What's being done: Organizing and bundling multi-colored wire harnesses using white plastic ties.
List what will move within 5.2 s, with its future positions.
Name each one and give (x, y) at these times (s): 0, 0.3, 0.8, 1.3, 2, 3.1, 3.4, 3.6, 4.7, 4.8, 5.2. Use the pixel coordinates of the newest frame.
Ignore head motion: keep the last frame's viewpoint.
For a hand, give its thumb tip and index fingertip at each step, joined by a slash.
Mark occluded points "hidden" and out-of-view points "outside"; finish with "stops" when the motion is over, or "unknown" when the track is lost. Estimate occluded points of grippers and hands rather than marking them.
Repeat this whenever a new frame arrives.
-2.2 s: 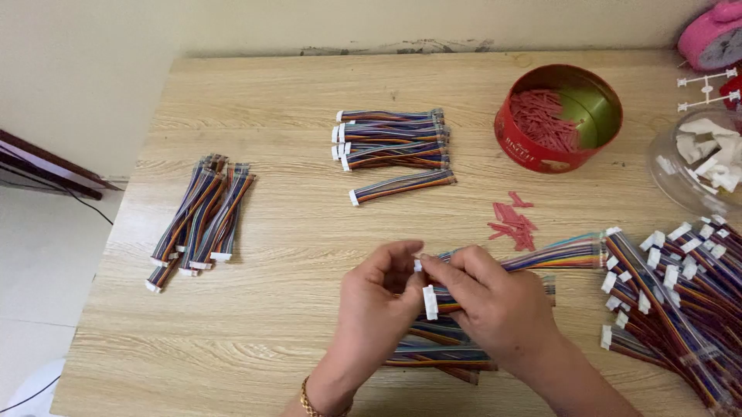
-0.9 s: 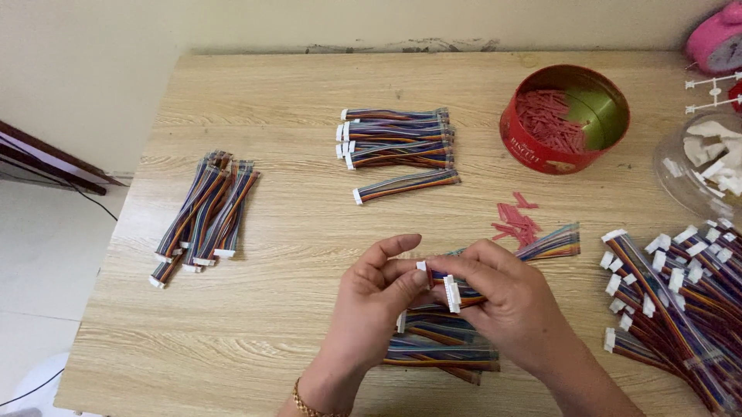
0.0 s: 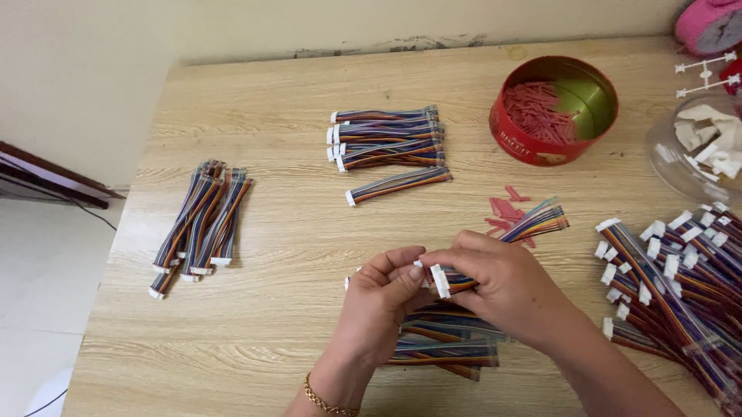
multi-colored wire harness with white connector: (494, 241) (498, 242) (486, 239) (473, 239) (484, 249) (479, 258) (478, 255) (481, 257) (470, 263) (469, 257) (469, 232)
multi-colored wire harness with white connector: (494, 278) (488, 279) (511, 280) (514, 272) (531, 280) (499, 272) (499, 274) (497, 270) (478, 271) (477, 263) (485, 245)
left hand: (416, 268)/(421, 253) (417, 265)/(421, 250) (414, 259)/(416, 244) (421, 282)/(427, 264) (424, 278)/(429, 265) (410, 270)/(413, 247) (412, 268)/(414, 248) (411, 265)/(415, 246) (410, 267)/(409, 243) (406, 263)/(406, 237) (400, 242)/(399, 220)
right hand: (449, 297)/(422, 257) (442, 300)/(416, 253) (445, 280)/(456, 268) (440, 280)/(452, 269) (444, 287)/(465, 273) (439, 301)/(423, 260) (446, 299)/(422, 263) (445, 295)/(423, 254) (429, 299)/(405, 260) (424, 293)/(409, 257) (431, 272)/(416, 231)

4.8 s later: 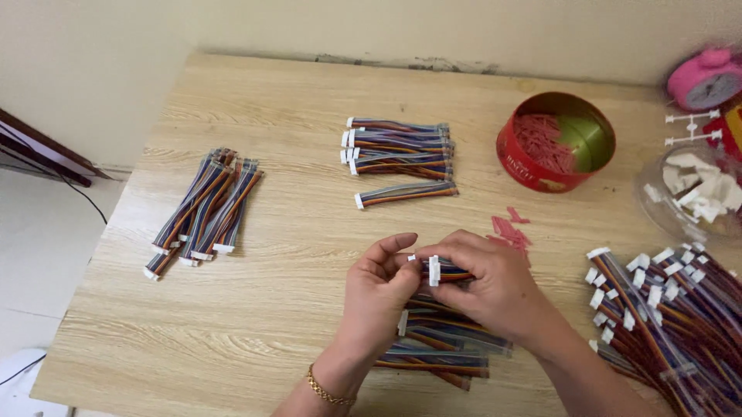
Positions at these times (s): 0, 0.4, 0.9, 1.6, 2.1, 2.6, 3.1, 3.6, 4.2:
multi-colored wire harness with white connector: (475, 262) (479, 238) (489, 214) (483, 206) (480, 206) (467, 205) (484, 213) (489, 218) (490, 206)
multi-colored wire harness with white connector: (485, 268) (495, 251) (508, 233) (497, 227) (493, 225) (501, 226) (519, 224) (519, 227) (512, 225)
left hand: (413, 263)/(414, 239) (411, 241)/(411, 221) (417, 223)/(423, 207) (424, 213)/(426, 204) (422, 209)/(423, 198) (405, 197)/(412, 189) (418, 216)/(429, 202) (419, 221)/(428, 210) (412, 219)/(424, 210)
right hand: (431, 292)/(420, 256) (440, 272)/(430, 231) (447, 252)/(437, 207) (443, 244)/(429, 201) (443, 237)/(426, 198) (439, 235)/(452, 194) (446, 216)/(454, 214) (444, 222)/(455, 217) (437, 249)/(427, 199)

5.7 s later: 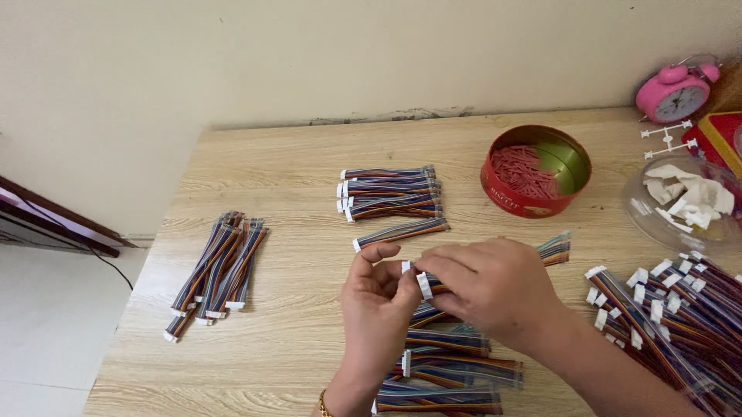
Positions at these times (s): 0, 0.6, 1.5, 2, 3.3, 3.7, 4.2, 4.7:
multi-colored wire harness with white connector: (489, 257) (467, 268) (464, 275) (465, 277) (472, 244) (461, 254) (464, 257) (417, 310)
multi-colored wire harness with white connector: (481, 281) (491, 275) (485, 283) (487, 284) (503, 270) (503, 267) (498, 266) (519, 295)
left hand: (413, 273)/(399, 250) (410, 268)/(419, 258) (400, 269)/(407, 262) (404, 269)/(413, 260) (408, 258)/(414, 249) (418, 277)/(423, 267) (404, 267)/(413, 257) (363, 312)/(351, 290)
right hand: (435, 299)/(423, 265) (437, 297)/(430, 257) (444, 300)/(417, 258) (446, 298)/(418, 259) (438, 277)/(454, 264) (436, 280)/(456, 276) (438, 272)/(443, 266) (478, 282)/(474, 291)

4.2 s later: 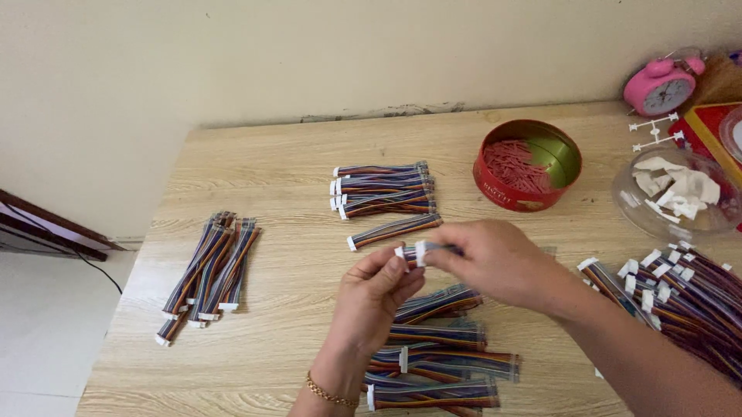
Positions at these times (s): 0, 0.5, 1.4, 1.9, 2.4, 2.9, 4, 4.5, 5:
multi-colored wire harness with white connector: (454, 248) (410, 303) stops
multi-colored wire harness with white connector: (487, 255) (509, 283) (518, 261) (537, 258) (509, 283) (478, 297) (463, 309) (541, 269) (530, 270)
multi-colored wire harness with white connector: (394, 229) (394, 229) (386, 227) (389, 256) (385, 249) (404, 238) (446, 237) (435, 237) (433, 239)
small pink plastic clip: hidden hidden hidden hidden (482, 277) hidden (427, 269) (501, 208) (487, 231)
left hand: (395, 258)/(404, 248) (355, 303)/(343, 282) (348, 234)/(342, 234) (344, 247)/(346, 241) (344, 252)/(347, 244) (356, 258)/(356, 251) (383, 255)/(386, 244) (373, 260)/(378, 251) (370, 249)/(371, 243)
right hand: (429, 262)/(434, 256) (468, 271)/(465, 280) (475, 256)/(486, 257) (502, 229)/(500, 225) (486, 237)/(479, 234) (457, 246)/(454, 249) (441, 288)/(436, 273) (515, 234)/(506, 220) (499, 237)/(489, 224)

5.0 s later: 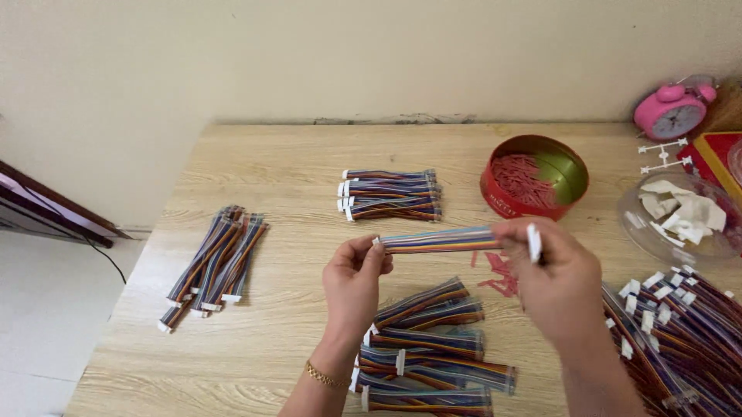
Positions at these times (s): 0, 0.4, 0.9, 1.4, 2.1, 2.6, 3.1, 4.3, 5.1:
multi-colored wire harness with white connector: (534, 276) (515, 286) (457, 301) (457, 310) (479, 291) (476, 292) (479, 291) stops
multi-colored wire harness with white connector: (441, 240) (451, 225) (455, 231) (469, 232) (481, 247) (474, 254) (474, 257) (484, 255) (482, 256)
small pink plastic clip: (494, 235) (471, 256) (427, 249) (415, 266) (420, 264) hidden hidden hidden hidden
left hand: (377, 246)/(378, 241) (382, 249)/(387, 240) (397, 257)/(397, 242) (400, 258)/(392, 234) (405, 267)/(393, 234) (410, 274)/(400, 241) (408, 270)/(399, 240) (411, 274)/(401, 241) (412, 276)/(402, 238)
right hand: (506, 241)/(496, 228) (496, 257)/(489, 242) (433, 260)/(425, 248) (426, 282)/(415, 254) (442, 296)/(423, 251) (439, 297)/(412, 259) (440, 303)/(415, 260) (451, 301)/(417, 264) (451, 301)/(416, 263)

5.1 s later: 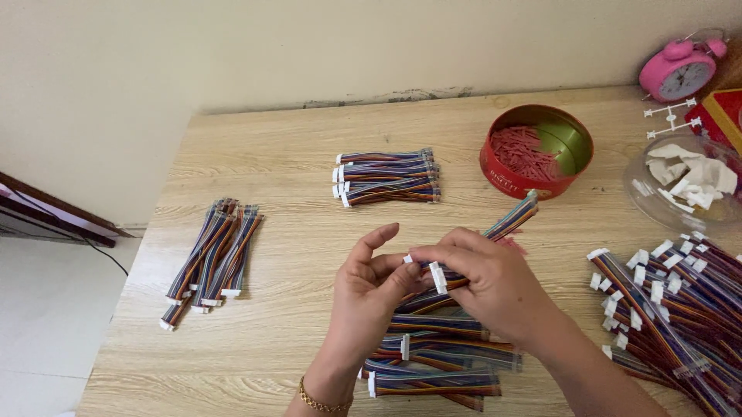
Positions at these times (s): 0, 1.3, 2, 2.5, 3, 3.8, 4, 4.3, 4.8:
multi-colored wire harness with white connector: (485, 278) (481, 281) (483, 276) (488, 272) (489, 270) (510, 276) (509, 275) (509, 271) (503, 268)
multi-colored wire harness with white connector: (480, 240) (482, 241) (484, 241) (479, 243) (481, 241) (473, 243) (476, 246) (459, 248) (463, 249)
left hand: (410, 265)/(398, 228) (412, 260)/(392, 227) (405, 261)/(398, 233) (409, 257)/(424, 255) (412, 257)/(425, 255) (402, 254)/(411, 254) (408, 261)/(417, 256) (415, 269)/(424, 263) (416, 271)/(425, 264)
right hand: (451, 288)/(413, 252) (449, 293)/(416, 253) (446, 289)/(421, 249) (437, 285)/(416, 253) (444, 284)/(417, 249) (447, 277)/(453, 253) (436, 272)/(451, 264) (434, 275)/(447, 270) (434, 276)/(444, 275)

